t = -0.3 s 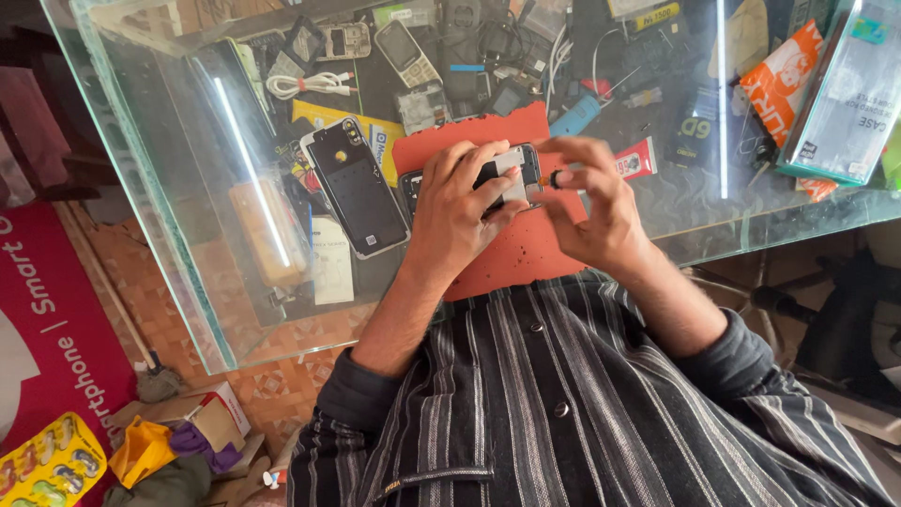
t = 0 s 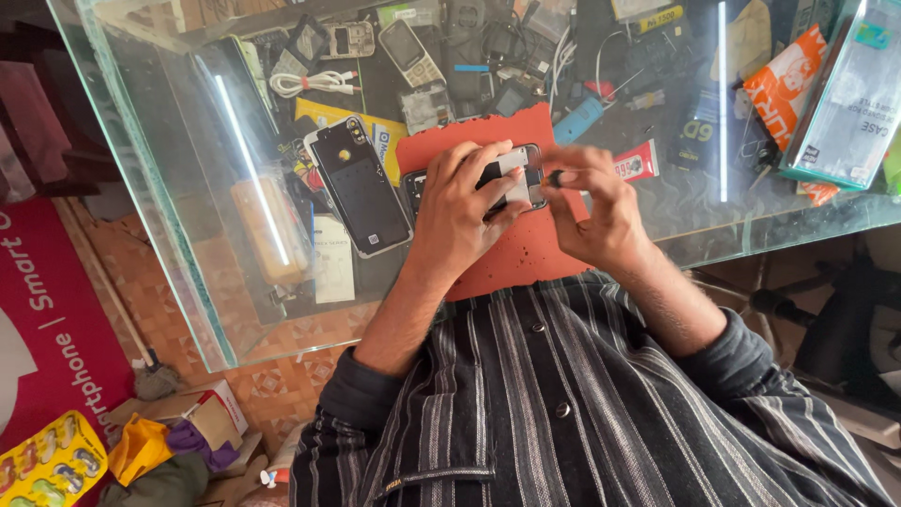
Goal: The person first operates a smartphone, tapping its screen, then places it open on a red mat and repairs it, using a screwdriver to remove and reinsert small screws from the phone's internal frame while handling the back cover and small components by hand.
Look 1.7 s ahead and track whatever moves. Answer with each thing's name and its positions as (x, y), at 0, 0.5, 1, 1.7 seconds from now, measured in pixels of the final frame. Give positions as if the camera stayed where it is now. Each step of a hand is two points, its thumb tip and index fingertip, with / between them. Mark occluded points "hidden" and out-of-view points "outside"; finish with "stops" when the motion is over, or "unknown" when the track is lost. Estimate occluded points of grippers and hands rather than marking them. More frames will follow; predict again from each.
small orange screwdriver: (552, 180) (603, 159) (617, 166) (609, 173)
left hand: (524, 207)/(517, 170) (372, 175)/(365, 172) (382, 175)/(371, 177) (369, 188)/(356, 183)
right hand: (543, 195)/(574, 181) (571, 171)/(641, 158) (586, 176)/(659, 161) (578, 184)/(648, 168)

